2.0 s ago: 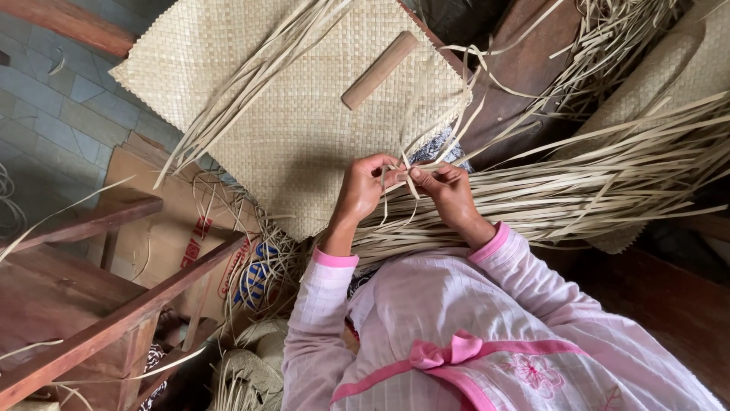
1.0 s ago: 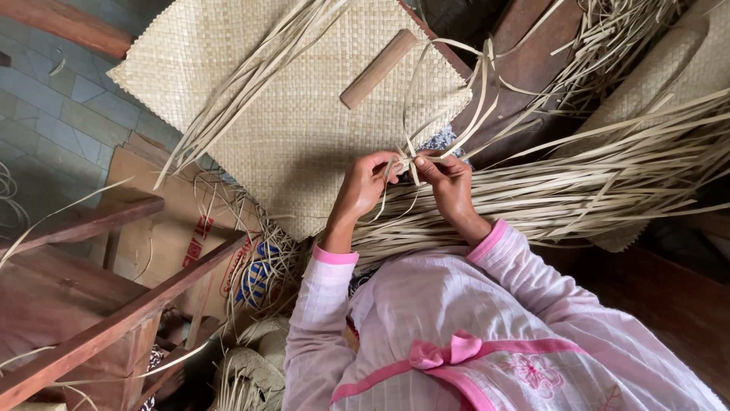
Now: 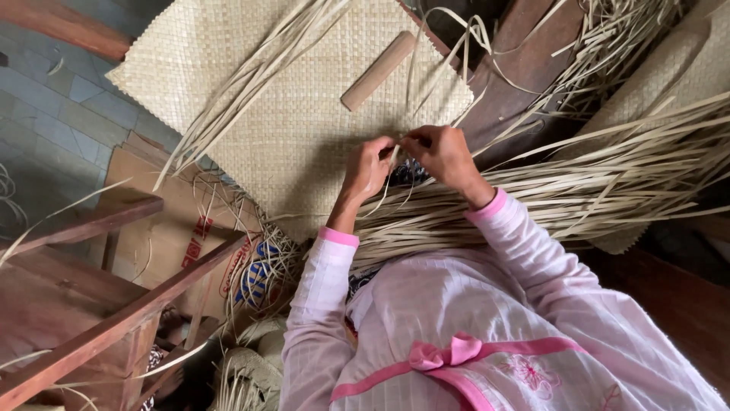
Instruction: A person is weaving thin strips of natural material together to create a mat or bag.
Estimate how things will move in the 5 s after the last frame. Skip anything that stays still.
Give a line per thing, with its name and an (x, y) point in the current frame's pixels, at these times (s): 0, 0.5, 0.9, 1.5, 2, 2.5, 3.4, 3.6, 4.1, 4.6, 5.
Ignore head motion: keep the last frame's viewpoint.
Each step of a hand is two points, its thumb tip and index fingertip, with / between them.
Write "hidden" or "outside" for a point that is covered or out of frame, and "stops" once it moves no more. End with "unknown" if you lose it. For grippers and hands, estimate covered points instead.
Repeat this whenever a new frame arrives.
left hand: (403, 148)/(405, 147) (400, 149)/(399, 152) (391, 142)/(393, 138) (389, 140)/(393, 136) (394, 140)/(396, 138) (393, 133)/(390, 134) (396, 133)/(401, 130) (399, 140)/(406, 137) (408, 140)/(400, 136) (401, 143)/(398, 142) (403, 148)/(401, 147)
right hand: (403, 140)/(407, 137) (401, 138)/(403, 132) (401, 133)/(401, 128) (408, 150)/(405, 148) (404, 159)/(403, 150) (409, 143)/(411, 144) (404, 145)/(406, 147) (407, 136)/(408, 144) (402, 142)/(407, 140) (406, 133)/(407, 121) (403, 136)/(411, 129)

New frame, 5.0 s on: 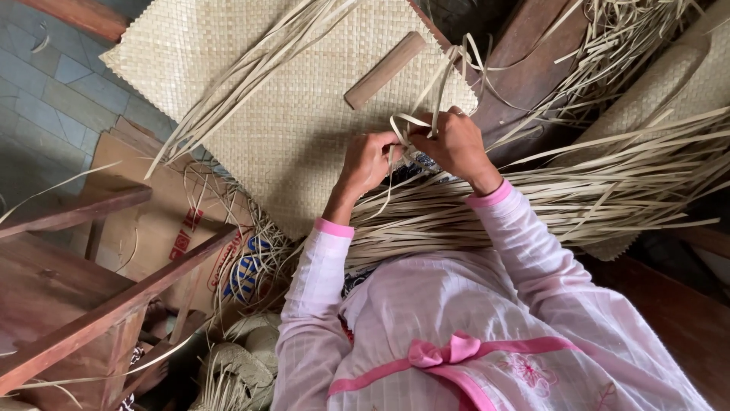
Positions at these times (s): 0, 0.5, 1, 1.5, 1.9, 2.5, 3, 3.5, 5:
small piece of interlaced straw strips: (405, 144) (394, 134) (393, 135) (393, 136) (393, 138) (394, 139) (398, 144) (395, 136) (376, 137)
left hand: (406, 152)/(405, 151) (391, 140)/(393, 134) (388, 136)/(385, 137) (388, 139)/(387, 138) (394, 143)/(387, 137) (397, 138)/(391, 134) (395, 140)/(396, 135) (394, 133)/(394, 127) (364, 139)/(372, 127)
right hand: (408, 140)/(415, 133) (403, 132)/(403, 133) (402, 131)/(400, 130) (398, 134)/(397, 131) (400, 136)/(401, 134) (405, 155)/(407, 147) (409, 162)/(410, 154) (417, 165)/(421, 159) outside

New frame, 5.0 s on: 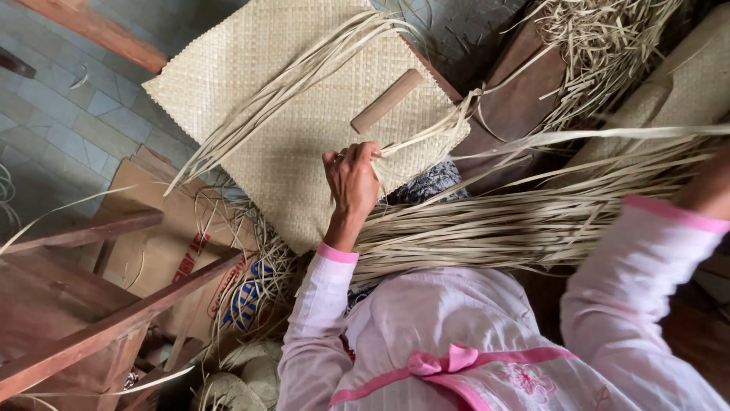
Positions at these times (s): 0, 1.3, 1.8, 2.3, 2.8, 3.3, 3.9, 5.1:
small piece of interlaced straw strips: (380, 155) (376, 150) (395, 159) (407, 167) (409, 167) (413, 166) stops
left hand: (368, 158)/(376, 148) (377, 146)/(380, 141) (400, 150)/(400, 146) (422, 159)/(419, 154) (418, 157)/(416, 155) (416, 157)/(415, 147) (413, 159)/(408, 148) (411, 165)/(411, 152)
right hand: (706, 100)/outside (607, 173)/(606, 199) (540, 151)/(534, 142) (415, 180)/(420, 178) (416, 173)/(423, 183) (415, 174)/(418, 183) (415, 174)/(421, 184) (421, 168)/(422, 177)

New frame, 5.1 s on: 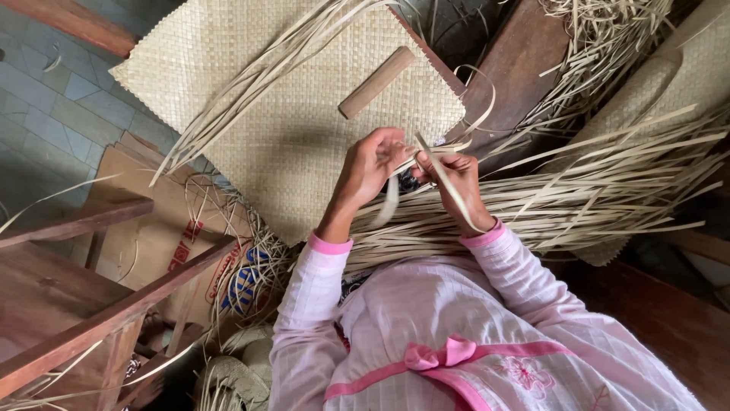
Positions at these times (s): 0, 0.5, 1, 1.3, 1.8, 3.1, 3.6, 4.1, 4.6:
left hand: (406, 151)/(406, 137) (399, 149)/(404, 150) (405, 157)/(415, 147) (404, 157)/(415, 146) (401, 152)/(411, 151) (419, 151)/(414, 150) (412, 148)/(410, 147) (406, 140)/(407, 144) (379, 98)/(376, 94)

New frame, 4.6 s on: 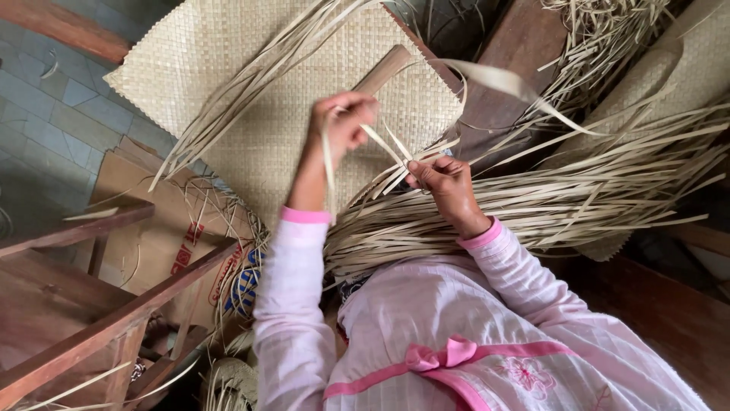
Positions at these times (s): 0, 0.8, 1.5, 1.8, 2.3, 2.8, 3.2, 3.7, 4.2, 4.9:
small piece of interlaced straw strips: (408, 163) (435, 144) (428, 148) (425, 152) (421, 156) (416, 157) (408, 165) (403, 166) stops
left hand: (372, 100)/(369, 95) (397, 152)/(400, 146) (415, 165)/(410, 163) (406, 161)/(406, 158) (403, 166)/(402, 158) (396, 174)/(386, 176) (414, 168)/(406, 161) (405, 161)/(406, 159) (405, 159)/(404, 162) (398, 159)/(398, 159)
right hand: (410, 164)/(414, 168) (441, 145)/(444, 141) (434, 151)/(438, 142) (429, 153)/(435, 146) (427, 154)/(432, 146) (421, 156)/(426, 158) (404, 169)/(411, 167) (409, 167)/(417, 162) (424, 159)/(428, 160) (439, 154)/(446, 155)

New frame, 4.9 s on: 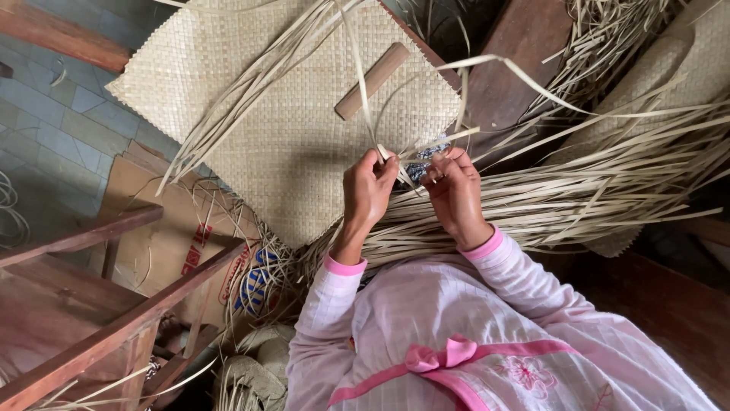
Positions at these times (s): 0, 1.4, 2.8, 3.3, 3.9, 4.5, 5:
small piece of interlaced straw strips: (400, 164) (405, 184) (409, 180) (414, 184) (421, 172) (414, 175) (413, 170)
left hand: (396, 160)/(396, 160) (406, 192)/(407, 190) (417, 170)/(413, 159) outside (418, 168)/(413, 165) (425, 168)/(421, 174) (422, 160)/(420, 160)
right hand: (438, 154)/(445, 155) (405, 110)/(424, 73) (413, 179)/(419, 187) (419, 179)/(422, 186) (431, 163)/(431, 169) (419, 171)/(426, 178) (411, 184)/(423, 181)

